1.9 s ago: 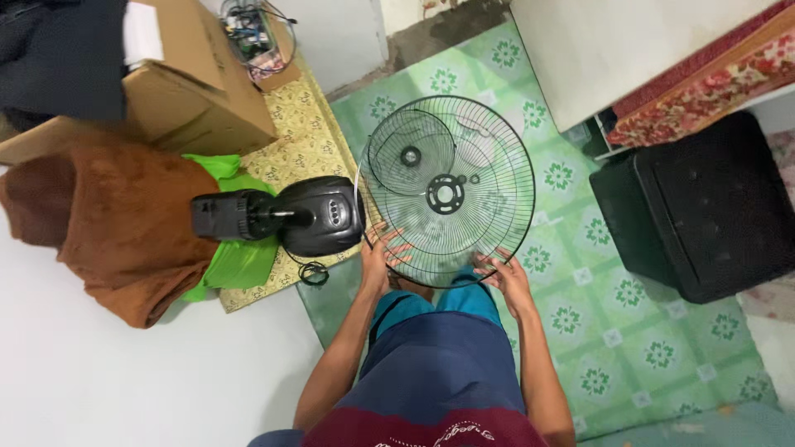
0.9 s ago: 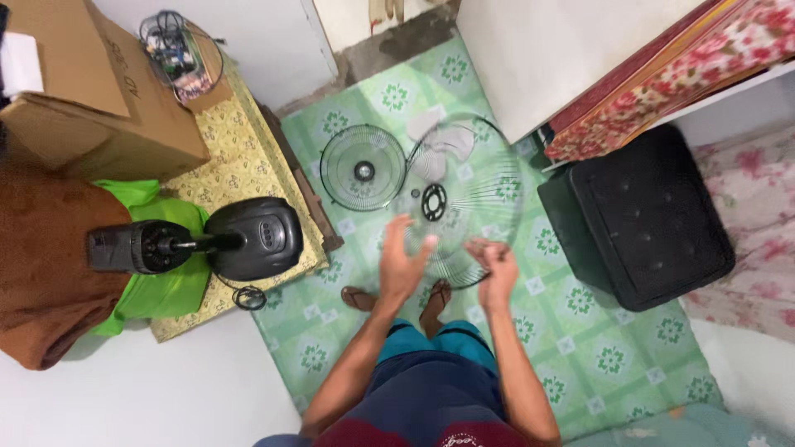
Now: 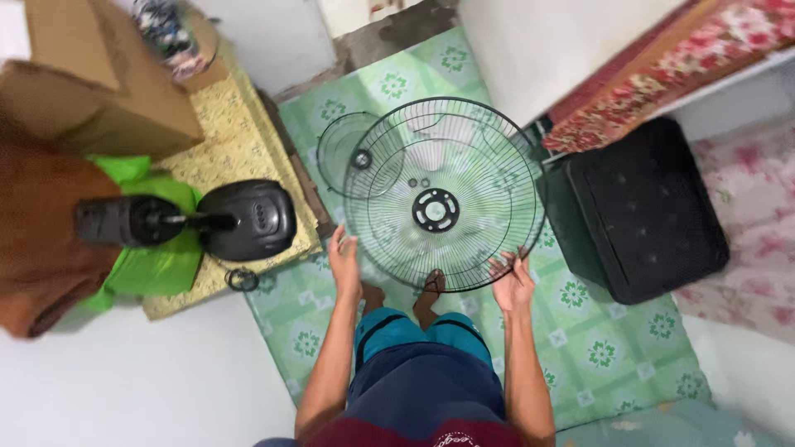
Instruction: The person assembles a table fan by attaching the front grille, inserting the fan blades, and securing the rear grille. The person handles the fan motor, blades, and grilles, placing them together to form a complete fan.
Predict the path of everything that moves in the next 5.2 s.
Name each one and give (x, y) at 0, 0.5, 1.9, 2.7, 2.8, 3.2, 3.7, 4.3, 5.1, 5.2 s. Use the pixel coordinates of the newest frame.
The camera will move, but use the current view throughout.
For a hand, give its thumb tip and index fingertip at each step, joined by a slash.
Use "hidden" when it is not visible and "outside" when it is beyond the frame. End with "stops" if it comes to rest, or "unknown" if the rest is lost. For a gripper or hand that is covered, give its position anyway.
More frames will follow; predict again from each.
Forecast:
black wire rear fan grille with open hub: (437, 205) (438, 210) (440, 161) (493, 179) stops
black fan motor and base: (193, 221) (193, 221) (193, 221) (193, 221) (193, 221) (193, 221) (193, 221) (193, 221) (171, 202) (169, 201)
left hand: (355, 237)/(344, 224) (399, 242)/(392, 230) (410, 187)/(407, 183) (478, 194)/(460, 186) (474, 203)/(458, 196) (412, 244)/(413, 245) (321, 294)/(319, 290) (148, 307)/(143, 300) outside outside
right hand: (518, 258)/(517, 245) (439, 275)/(432, 263) (434, 282)/(421, 288) (445, 296)/(431, 294) (444, 293)/(431, 292) (451, 274)/(437, 273) (374, 268)/(367, 266) (190, 249)/(191, 237) (16, 253)/outside (13, 255)/outside

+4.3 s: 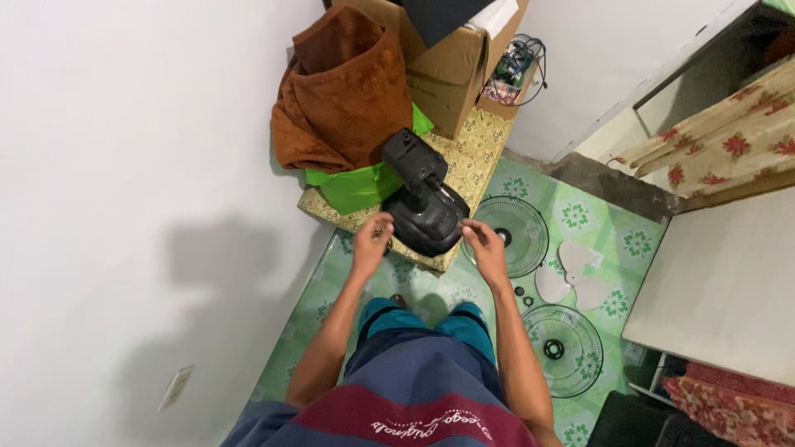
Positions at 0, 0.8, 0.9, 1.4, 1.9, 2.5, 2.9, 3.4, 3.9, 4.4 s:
black fan motor and base: (421, 194) (404, 147) (401, 144) (399, 142) (409, 150) (401, 155) (399, 156) stops
left hand: (391, 227)/(389, 218) (387, 93)/(385, 78) (388, 88)/(385, 72) (373, 85)/(375, 75) (373, 107)/(372, 91) (391, 123)/(373, 87) (389, 116)/(375, 90) (389, 113)/(380, 88) (389, 114)/(384, 95) (390, 114)/(384, 96)
right hand: (466, 230)/(465, 222) (403, 142)/(432, 105) (396, 139)/(429, 98) (391, 128)/(414, 82) (408, 132)/(419, 86) (365, 97)/(383, 92) (371, 97)/(389, 101) (371, 104)/(388, 108) stops

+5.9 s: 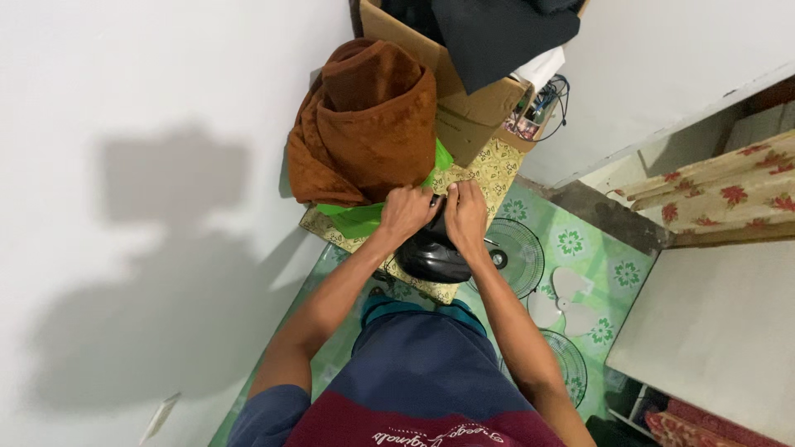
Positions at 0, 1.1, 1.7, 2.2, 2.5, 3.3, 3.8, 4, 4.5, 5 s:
black fan motor and base: (435, 238) (354, 186) stops
small black shaft sleeve: hidden (539, 298) (639, 376) (729, 444) outside outside (654, 446) (669, 442) (595, 361) (522, 324)
left hand: (438, 199)/(424, 199) (441, 242)/(442, 233) (473, 280)/(475, 262) (501, 310)/(512, 292) (505, 328)/(514, 302) (466, 321)/(474, 298) (438, 352)/(438, 341) (441, 371)/(441, 363) (454, 365)/(454, 362) (440, 343)/(443, 340)
right hand: (453, 185)/(455, 192) (471, 260)/(468, 246) (486, 289)/(486, 271) (501, 315)/(514, 301) (512, 316)/(518, 307) (497, 335)/(494, 325) (498, 365)/(497, 362) (520, 377)/(517, 373) (507, 348)/(503, 346) (474, 323)/(470, 323)

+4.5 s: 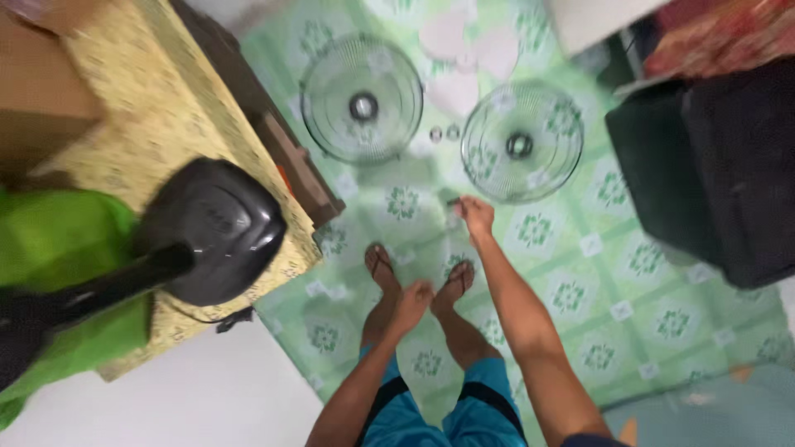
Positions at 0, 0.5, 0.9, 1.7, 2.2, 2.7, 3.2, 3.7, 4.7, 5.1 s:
black wire rear fan grille with open hub: (520, 144) (520, 144) (520, 144) (520, 144) (520, 144) (494, 157) (502, 163) (495, 260) outside outside
small black shaft sleeve: (455, 201) (420, 171) (419, 166) (412, 159) (412, 159) (412, 159) (412, 159) hidden hidden hidden
left hand: (433, 289)/(432, 283) (423, 253)/(423, 245) (423, 248)/(420, 239) (425, 248)/(423, 237) (428, 250)/(427, 239) (430, 251)/(429, 241) (431, 255)/(431, 247) (407, 282)/(415, 277) outside outside
right hand: (462, 191)/(459, 191) (439, 175)/(438, 179) (434, 167)/(433, 171) (435, 171)/(431, 178) (453, 216)/(450, 212) (492, 192)/(481, 192) (497, 198)/(498, 193) (506, 285)/(505, 272) (335, 294)/(335, 277) (89, 293)/(101, 257)

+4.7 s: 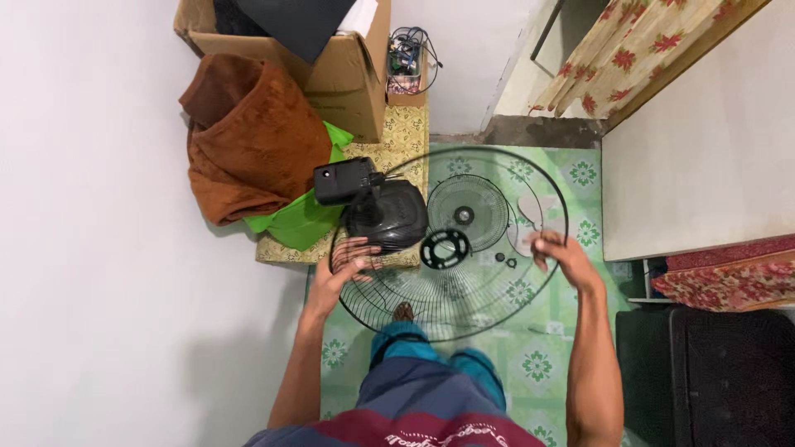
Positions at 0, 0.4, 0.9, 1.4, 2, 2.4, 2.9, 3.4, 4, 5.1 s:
black wire rear fan grille with open hub: (446, 247) (404, 206) (281, 197) (175, 231) (153, 236) (176, 218) (199, 198) (249, 193) (362, 185) (355, 184)
black fan motor and base: (374, 202) (374, 202) (374, 202) (299, 188) (308, 184) (330, 185) (350, 168) (355, 178) (370, 173) (370, 173)
left hand: (358, 260)/(363, 237) (315, 251)/(327, 249) (262, 300)/(270, 288) (194, 356)/(200, 340) (175, 355)/(184, 340) (180, 333)/(191, 320) (188, 310)/(199, 298) (219, 288)/(231, 277) (307, 243)/(316, 240) (312, 203)/(315, 191)
right hand: (540, 244)/(530, 243) (518, 152)/(505, 149) (408, 161)/(398, 163) (297, 183)/(288, 144) (306, 158)/(308, 158) (344, 148)/(347, 148) (355, 146)/(373, 143) (365, 160)/(380, 159) (466, 138)/(433, 147) (434, 188)/(442, 146)

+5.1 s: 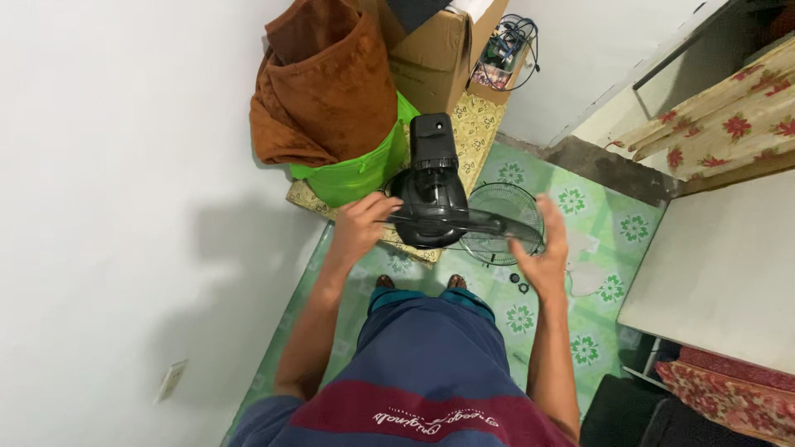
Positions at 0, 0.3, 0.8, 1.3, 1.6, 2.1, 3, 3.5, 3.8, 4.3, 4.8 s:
black wire rear fan grille with open hub: (445, 222) (439, 220) (455, 208) (460, 207) (460, 198) (459, 189) (455, 187) (462, 188) stops
left hand: (387, 215)/(394, 205) (436, 209)/(435, 183) (377, 232)/(368, 213) (375, 204)/(379, 189) (384, 183)/(400, 164) (409, 159)/(430, 144) (403, 153)/(421, 139) (386, 169)/(391, 154) (377, 179)/(377, 167) (375, 178)/(374, 168) (375, 182)/(375, 174)
right hand: (513, 237)/(540, 202) (515, 225)/(517, 218) (536, 210)/(535, 206) (521, 216)/(526, 209) (519, 209)/(526, 202) (514, 204)/(517, 204) (525, 199)/(526, 198) (549, 184)/(550, 180) (557, 171)/(558, 168) (561, 170)/(564, 167) (524, 212)/(534, 209)

